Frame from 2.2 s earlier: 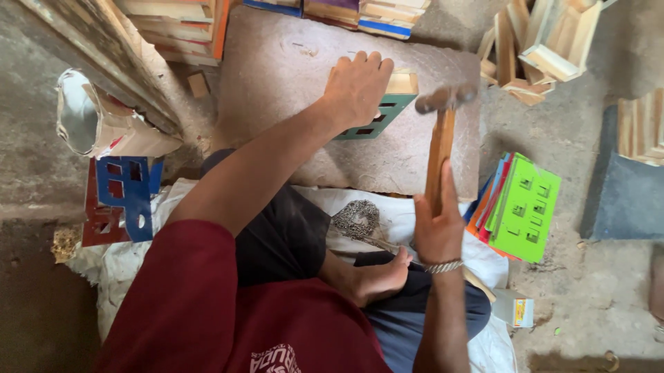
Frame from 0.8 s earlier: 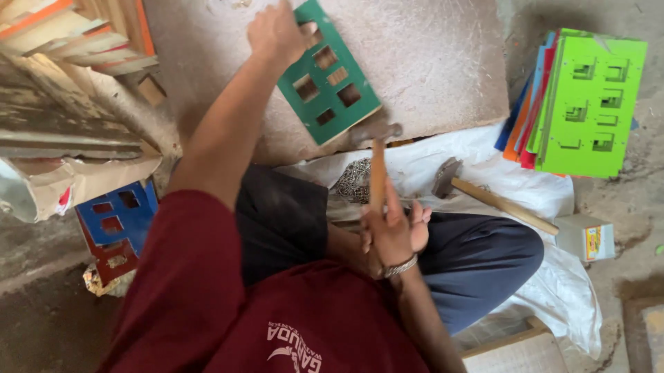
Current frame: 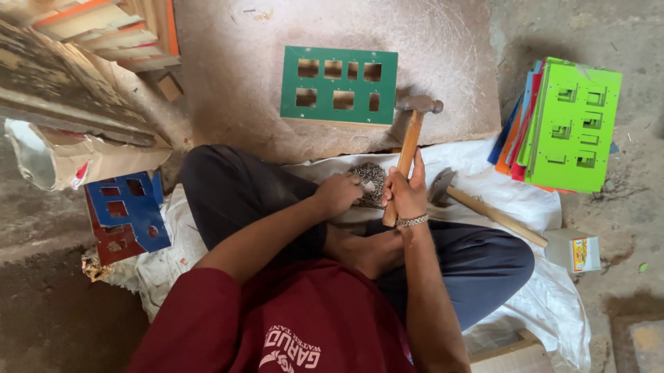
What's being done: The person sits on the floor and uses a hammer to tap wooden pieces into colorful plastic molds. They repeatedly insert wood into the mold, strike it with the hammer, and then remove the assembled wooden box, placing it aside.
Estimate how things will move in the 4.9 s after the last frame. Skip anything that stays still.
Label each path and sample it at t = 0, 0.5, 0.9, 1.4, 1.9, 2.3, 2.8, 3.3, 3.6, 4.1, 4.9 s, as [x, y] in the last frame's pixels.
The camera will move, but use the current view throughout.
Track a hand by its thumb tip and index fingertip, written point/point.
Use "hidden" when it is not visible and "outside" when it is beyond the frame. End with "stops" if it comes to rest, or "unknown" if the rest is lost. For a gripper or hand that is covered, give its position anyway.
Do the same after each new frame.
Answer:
ball-peen hammer with orange wooden handle: [409, 148] [408, 144] [407, 134] [406, 141] [394, 155] [426, 126] [426, 77] [424, 71] [432, 128] [430, 173] [416, 166]
wooden box with dark green cut-out panel: [338, 86] [338, 86] [338, 86] [338, 82] [348, 59] [354, 56] [352, 60] [353, 62] [347, 62] [339, 92] [334, 91]
left hand: [356, 199]/[355, 197] [362, 179]/[357, 177] [349, 84]/[351, 81] [294, 68]/[277, 50] [325, 46]/outside [341, 61]/[345, 13] [344, 63]/[347, 17] [344, 62]/[350, 12] [354, 66]/[345, 5] [314, 79]/[308, 85] [345, 197]/[345, 187]
right hand: [391, 170]/[415, 147] [391, 167]/[416, 146] [387, 162]/[414, 140] [387, 160]/[411, 137] [383, 178]/[400, 152] [404, 169]/[437, 134] [410, 140]/[434, 88] [421, 136]/[446, 82] [417, 167]/[450, 127] [418, 193]/[439, 170] [399, 175]/[414, 163]

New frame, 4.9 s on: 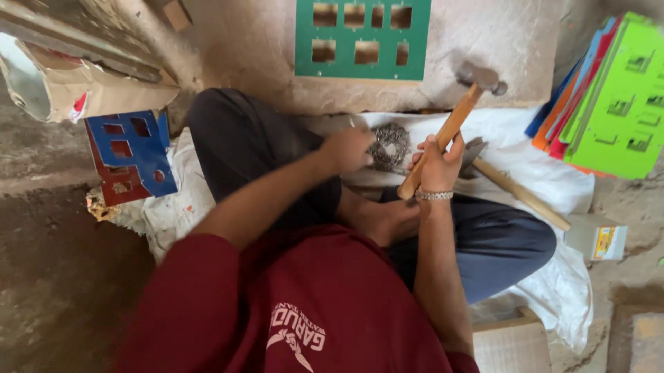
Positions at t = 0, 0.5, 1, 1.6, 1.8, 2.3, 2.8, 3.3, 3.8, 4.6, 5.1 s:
ball-peen hammer with orange wooden handle: [450, 126] [453, 119] [461, 110] [465, 96] [461, 73] [434, 10] [439, 3] outside [458, 62] [459, 112] [460, 110]
left hand: [365, 154]/[366, 143] [376, 149]/[377, 148] outside outside outside outside outside outside outside [388, 151]/[387, 150] [394, 140]/[393, 139]
right hand: [429, 136]/[448, 123] [429, 131]/[449, 118] [434, 126]/[454, 112] [442, 121]/[466, 102] [431, 113]/[470, 85] [420, 61]/[443, 19] [423, 58]/[444, 14] [481, 39]/outside [431, 102]/[463, 67] [439, 129]/[470, 108] [439, 126]/[470, 105]

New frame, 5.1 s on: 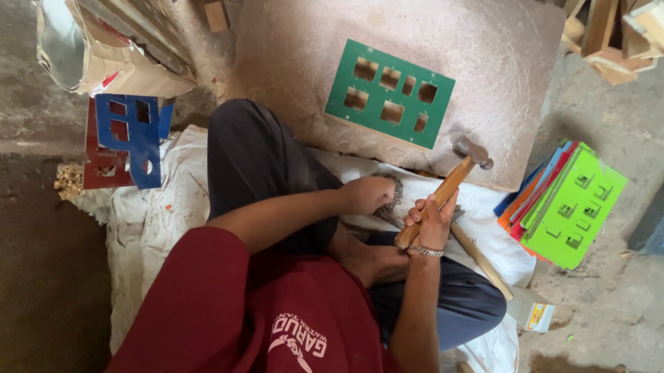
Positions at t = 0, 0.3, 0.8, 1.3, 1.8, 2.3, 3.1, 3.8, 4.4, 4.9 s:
ball-peen hammer with orange wooden handle: [448, 186] [447, 184] [450, 179] [454, 172] [404, 87] [394, 73] [479, 85] [455, 162] [455, 185] [450, 181]
wooden box with dark green cut-out panel: [389, 94] [389, 94] [389, 94] [389, 94] [389, 94] [389, 94] [389, 94] [391, 94] [403, 125] outside
left hand: [386, 197]/[384, 195] [381, 130]/[378, 123] [362, 41]/[369, 37] [370, 46]/[375, 44] [365, 44]/[369, 18] [366, 43]/[358, 6] [359, 46]/[359, 22] [349, 72]/[355, 67] [365, 151]/[383, 151] outside
right hand: [431, 196]/[455, 184] [430, 194]/[455, 180] [434, 192]/[457, 178] [419, 193]/[457, 179] [387, 129]/[412, 98] [380, 114]/[399, 78] [415, 107]/[446, 79] [425, 186]/[463, 166] [439, 194]/[465, 182] [433, 191]/[460, 179]

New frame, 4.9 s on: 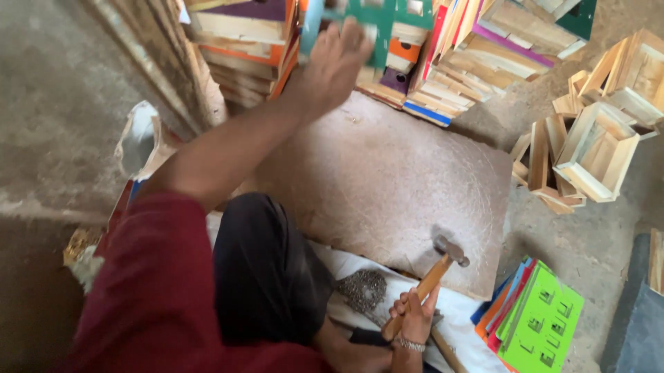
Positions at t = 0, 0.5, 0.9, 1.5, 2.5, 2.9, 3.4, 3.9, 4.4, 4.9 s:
ball-peen hammer with orange wooden handle: [427, 284] [432, 279] [426, 265] [438, 265] [437, 274] [435, 269] [460, 232] [399, 290] [367, 208] [393, 284]
wooden box with dark green cut-out panel: [350, 26] [335, 8] outside hidden hidden hidden hidden hidden hidden hidden
open pale wooden box: [597, 151] [597, 151] [597, 151] hidden [378, 207] [390, 189] [386, 185] [388, 194] [402, 196] [384, 155]
left hand: [347, 64]/[365, 48] [336, 23]/[339, 18] [396, 174]/[400, 171] unknown
right hand: [412, 292]/[436, 282] [414, 288]/[438, 281] [407, 282]/[432, 272] [424, 279]/[439, 270] [422, 282]/[445, 275] [418, 284]/[451, 269] [436, 267]/[467, 243] [381, 319]/[411, 294] [357, 254]/[375, 225] [377, 311]/[404, 289]

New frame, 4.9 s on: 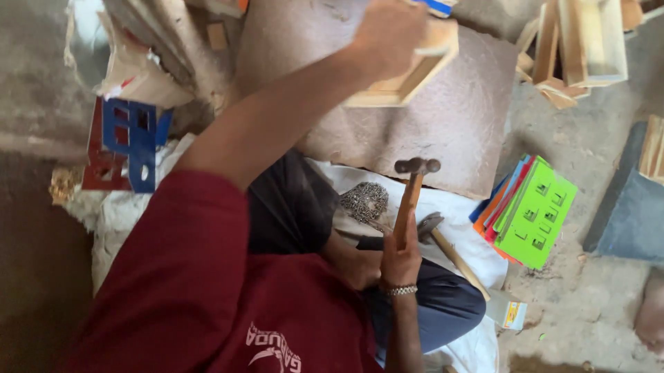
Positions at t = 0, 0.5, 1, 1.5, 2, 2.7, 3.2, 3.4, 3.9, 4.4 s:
ball-peen hammer with orange wooden handle: [407, 205] [394, 127] [385, 153] [417, 212] [409, 213] [456, 137] [404, 223] [400, 221] [451, 204] [444, 183]
open pale wooden box: [405, 64] [421, 61] [419, 60] [385, 103] [392, 98] [393, 83] [401, 91] [416, 99] [426, 109] [420, 100]
left hand: [400, 48]/[405, 32] [423, 36]/[425, 28] [414, 37]/[417, 27] [351, 87]/[342, 56] [376, 78]/[389, 62] [388, 73]/[394, 64] [392, 80]/[405, 67] [393, 96]/[398, 77] [381, 118]/[377, 106] [377, 113]/[373, 98]
right hand: [390, 232]/[418, 210] [380, 161]/[401, 136] [365, 182]/[390, 159] [406, 223]/[432, 212] [399, 220]/[423, 210] [450, 175]/[483, 152] [395, 237]/[420, 219] [394, 244]/[416, 226] [412, 237]/[455, 222] [411, 220]/[458, 198]

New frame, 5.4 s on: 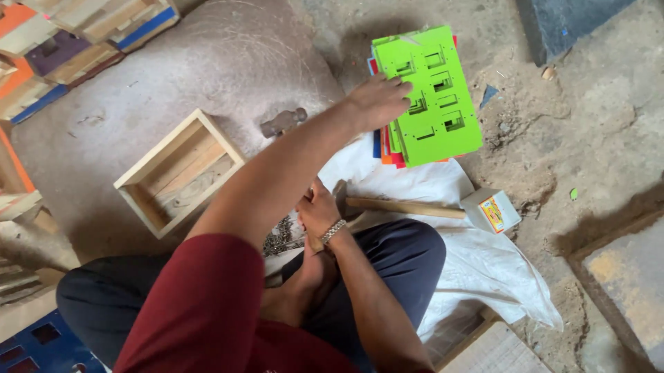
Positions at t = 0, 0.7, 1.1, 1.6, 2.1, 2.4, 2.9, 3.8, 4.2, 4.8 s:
ball-peen hammer with orange wooden handle: [299, 164] [314, 197] [298, 170] [283, 168] [283, 168] [283, 168] [283, 168] [283, 168] [283, 168] [300, 187]
open pale wooden box: [181, 173] [181, 173] [181, 173] [183, 182] [186, 189] [191, 186] hidden hidden hidden hidden
lime green cut-out panel: [431, 96] [296, 140] [234, 170] [223, 163] [215, 158] [218, 162] [210, 162] [190, 165] [185, 165] [187, 182]
left hand: [390, 116]/[394, 112] [270, 186]/[278, 170] [216, 210]/[209, 195] [137, 194]/[133, 185] [124, 170]/[120, 157] [129, 175]/[129, 162] [144, 195]/[151, 201] [143, 224]/[137, 216] [139, 220]/[129, 211] [260, 265]/[260, 254]
right hand: [294, 195]/[298, 175] [302, 207]/[318, 172] [271, 209]/[272, 179] [233, 195]/[217, 146] [213, 196]/[190, 166] [228, 203]/[209, 170] [214, 184]/[221, 164] [226, 190]/[225, 155] [225, 187]/[225, 151] [296, 232]/[311, 216]

